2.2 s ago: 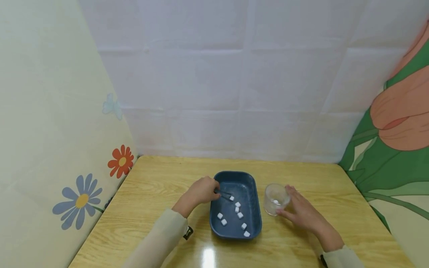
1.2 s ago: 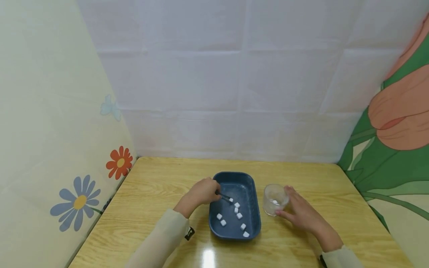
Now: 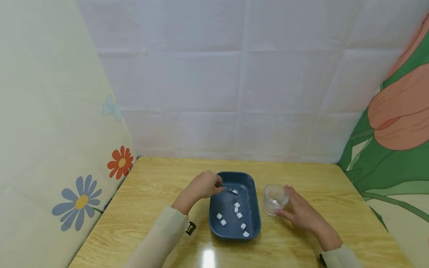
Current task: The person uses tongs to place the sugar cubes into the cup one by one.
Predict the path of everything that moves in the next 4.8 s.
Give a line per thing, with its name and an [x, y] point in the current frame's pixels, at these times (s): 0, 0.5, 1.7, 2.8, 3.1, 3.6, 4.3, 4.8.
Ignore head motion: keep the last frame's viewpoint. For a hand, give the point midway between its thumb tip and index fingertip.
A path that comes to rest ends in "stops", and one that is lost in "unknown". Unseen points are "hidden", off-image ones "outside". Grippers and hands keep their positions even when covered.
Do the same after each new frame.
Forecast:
metal tongs: [226, 189] [232, 186] [256, 184] [265, 189] [266, 190] [268, 192] [269, 195] [270, 196]
white sugar cube: [235, 192] [240, 189] [264, 187] [274, 193] [275, 194] [276, 196] [276, 199] [276, 201]
left hand: [225, 192] [230, 189] [253, 186] [263, 192] [264, 193] [266, 195] stops

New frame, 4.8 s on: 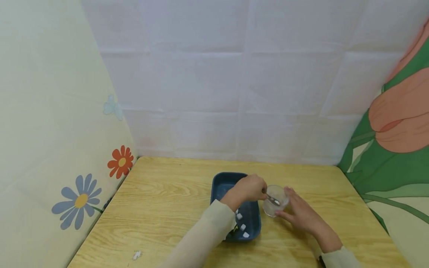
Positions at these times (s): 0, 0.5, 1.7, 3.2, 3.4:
metal tongs: [271, 197] [270, 197] [243, 180] [228, 197] [228, 199]
left hand: [267, 199] [268, 200] [241, 184] [226, 200] [226, 201]

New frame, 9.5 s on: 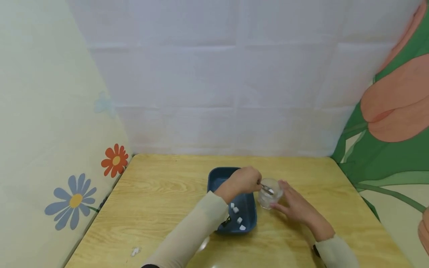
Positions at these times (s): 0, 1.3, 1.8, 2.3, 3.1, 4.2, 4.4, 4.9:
metal tongs: [265, 188] [231, 176] [222, 187] [220, 194] [219, 200] stops
left hand: [262, 190] [230, 182] [220, 190] [218, 197] [217, 204] stops

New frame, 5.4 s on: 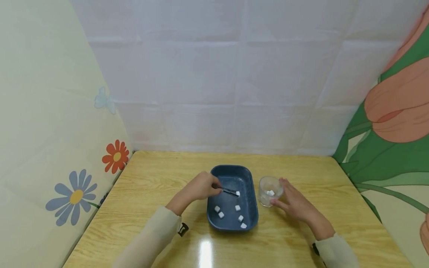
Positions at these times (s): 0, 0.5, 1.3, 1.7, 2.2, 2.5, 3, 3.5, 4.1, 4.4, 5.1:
metal tongs: [227, 190] [234, 182] [252, 177] [257, 178] [260, 180] [260, 182] [262, 184] [261, 182] [256, 178] [254, 179] [238, 180]
white sugar cube: [238, 194] [245, 184] [263, 179] [267, 181] [270, 184] [271, 186] [271, 192] hidden hidden hidden hidden
left hand: [224, 193] [231, 185] [248, 179] [253, 180] [257, 182] [258, 184] [259, 187] [259, 185] [253, 180] [250, 182] [232, 184]

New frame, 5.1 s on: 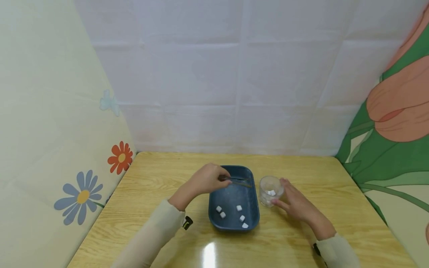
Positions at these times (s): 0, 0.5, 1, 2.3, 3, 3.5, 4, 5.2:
metal tongs: [239, 180] [226, 185] [218, 190] [211, 201] [212, 201] [212, 202] [214, 202] [225, 193]
white sugar cube: [219, 209] [219, 209] [219, 209] [219, 209] [219, 208] [219, 209] [220, 209] [233, 199]
left hand: [233, 183] [222, 187] [215, 193] [207, 203] [206, 204] [208, 204] [209, 205] [222, 195]

